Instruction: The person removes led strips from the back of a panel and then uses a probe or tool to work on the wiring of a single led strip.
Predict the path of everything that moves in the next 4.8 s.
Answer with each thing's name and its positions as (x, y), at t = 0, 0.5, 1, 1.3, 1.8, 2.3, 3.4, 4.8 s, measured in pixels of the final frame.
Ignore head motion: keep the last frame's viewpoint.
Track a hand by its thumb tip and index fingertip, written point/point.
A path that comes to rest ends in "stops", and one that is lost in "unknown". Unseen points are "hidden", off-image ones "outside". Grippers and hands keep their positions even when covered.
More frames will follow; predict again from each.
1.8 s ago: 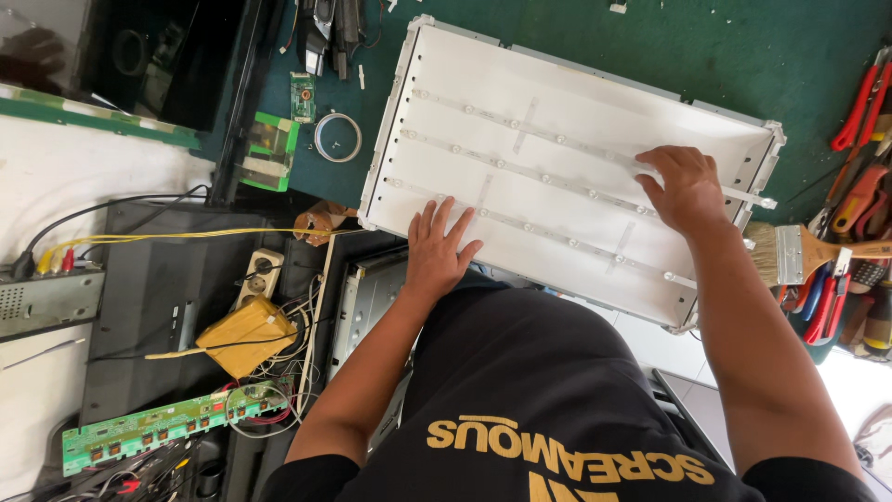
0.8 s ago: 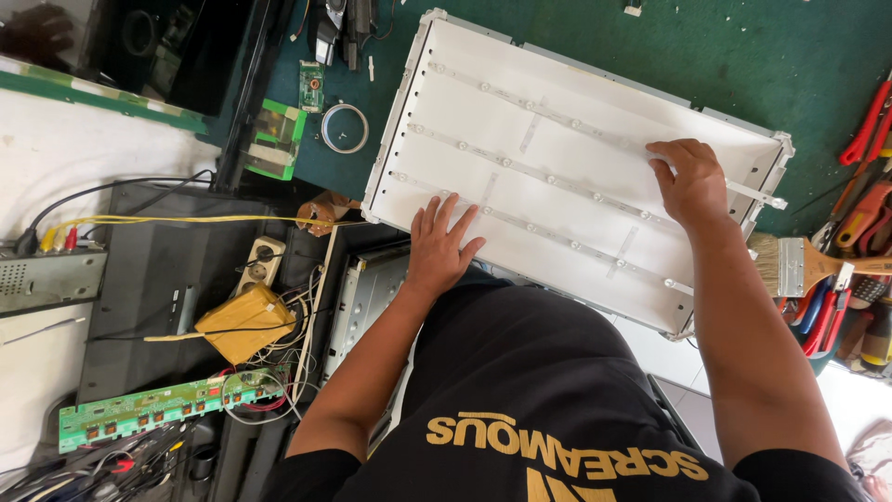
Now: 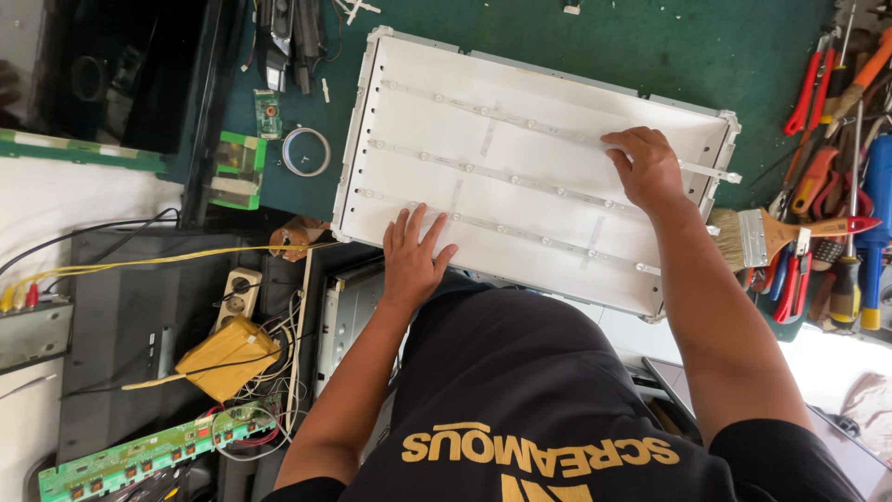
right hand: (609, 154)/(605, 143) (611, 153)/(607, 142) (608, 152)/(603, 139) (611, 151)/(606, 138) (644, 227)/(653, 205) (646, 227)/(638, 215) (652, 278)/(653, 269) (649, 278)/(650, 272)

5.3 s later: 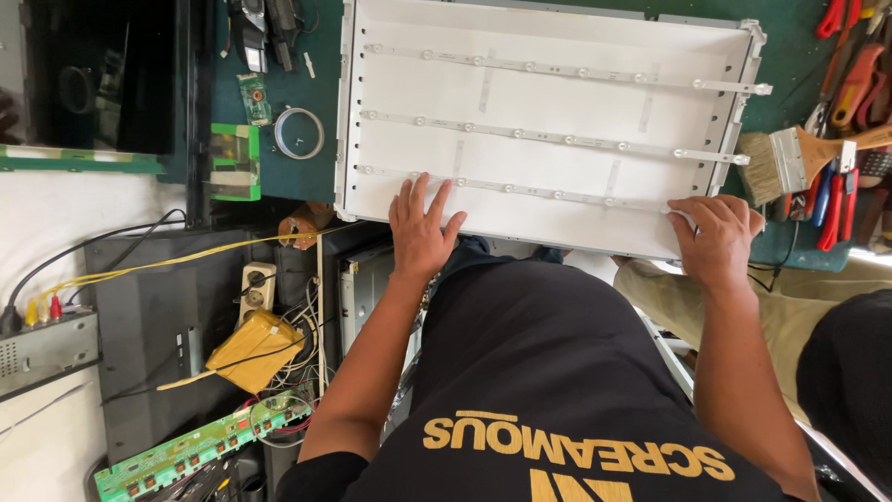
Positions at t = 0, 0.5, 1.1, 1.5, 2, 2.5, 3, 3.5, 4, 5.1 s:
left hand: (463, 221)/(449, 191) (462, 220)/(447, 188) (463, 219)/(447, 188) (461, 219)/(446, 187) (461, 221)/(447, 191) (469, 220)/(457, 189) (460, 219)/(448, 187) (448, 221)/(430, 190) (438, 204)/(433, 188) (273, 363)/(358, 429)
right hand: (672, 219)/(673, 212) (722, 223)/(731, 209) (722, 226)/(730, 219) (720, 224)/(726, 218) (716, 223)/(725, 217) (724, 229)/(741, 217) (717, 231)/(735, 220) (747, 187)/(760, 175) (703, 119)/(707, 114) (794, 248)/(791, 248)

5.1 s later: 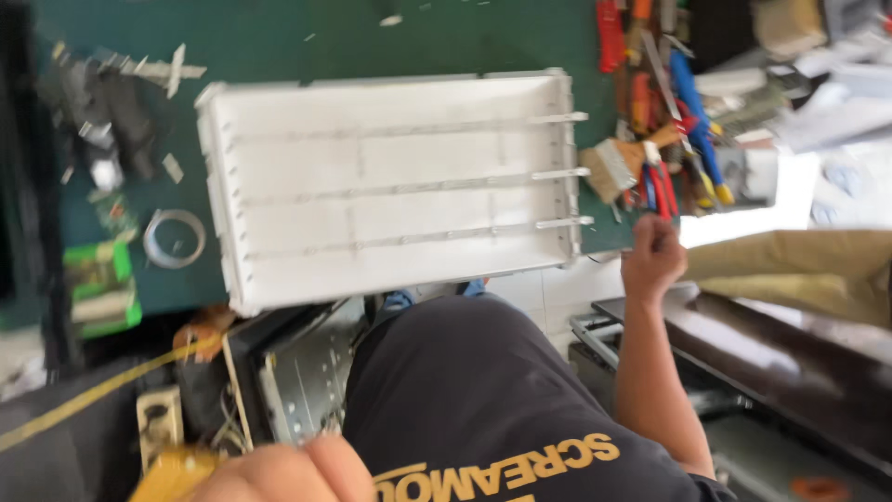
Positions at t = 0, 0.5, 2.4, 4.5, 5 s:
left hand: (170, 489)/outside (389, 337)/(399, 336) (395, 318)/(393, 315) unknown
right hand: (647, 226)/(645, 227) (510, 331)/(508, 331) (481, 293)/(476, 301) unknown

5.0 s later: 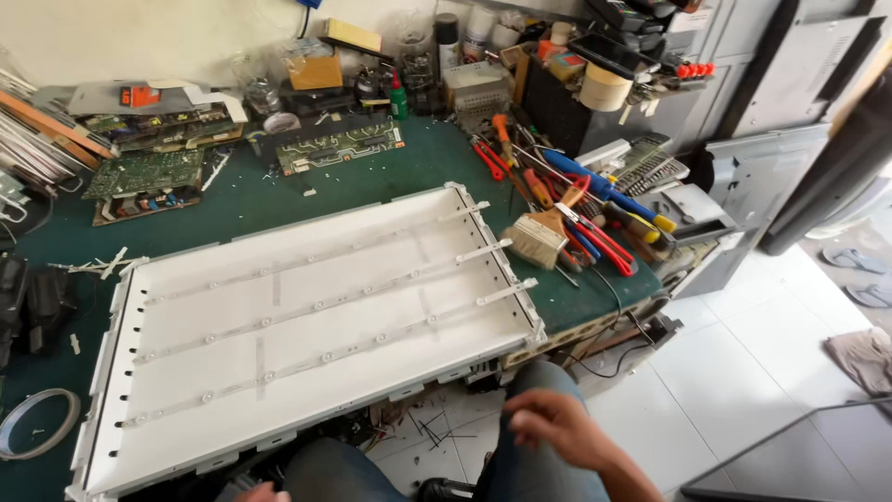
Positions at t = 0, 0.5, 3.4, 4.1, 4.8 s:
white TV backlight panel: (307, 328) (320, 340) (304, 303) stops
wooden paintbrush with red tip: (549, 227) (549, 227) (559, 238) (456, 140) (354, 178)
red utility knife: (599, 240) (599, 240) (580, 236) (484, 148) (380, 149)
right hand: (517, 428)/(506, 422) (554, 350)/(548, 334) (601, 247)/(579, 224) (501, 168)/(497, 148) (380, 165)/(389, 143)

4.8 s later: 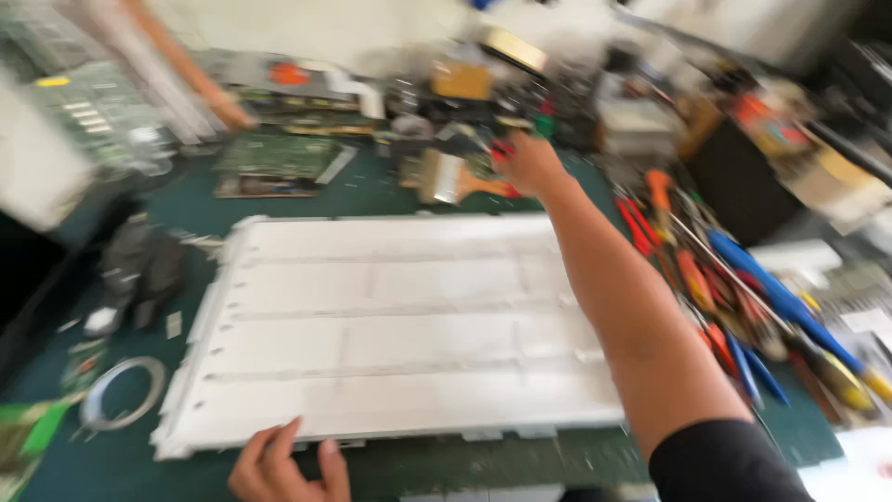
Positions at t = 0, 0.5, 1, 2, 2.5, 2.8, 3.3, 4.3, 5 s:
red utility knife: (495, 151) (754, 226) (740, 237) stops
orange hacksaw blade: hidden (655, 241) (655, 241) (655, 241) (662, 234) (690, 240) (621, 389) outside outside
right hand: (489, 167)/(502, 142) (747, 251)/(767, 229) (655, 307)/(663, 286) (659, 292)/(684, 271) (665, 266)/(681, 263) (744, 288)/(737, 305) outside unknown

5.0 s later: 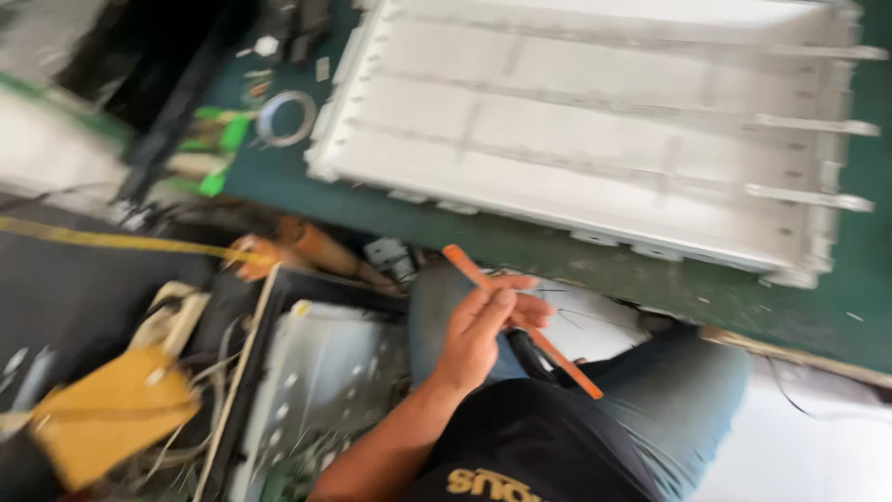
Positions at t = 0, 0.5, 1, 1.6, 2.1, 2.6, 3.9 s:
white LED strip: (606, 169) (606, 169) (606, 169) (606, 169) (606, 169) (606, 169) (558, 156)
orange hacksaw blade: (523, 321) (692, 267) outside (859, 167) hidden hidden outside
left hand: (511, 306)/(534, 292) (679, 321)/(702, 260) (566, 194)/(570, 171) (531, 206)/(537, 188) (453, 172)/(431, 144) (463, 171)/(450, 146) (771, 201)/(751, 198)

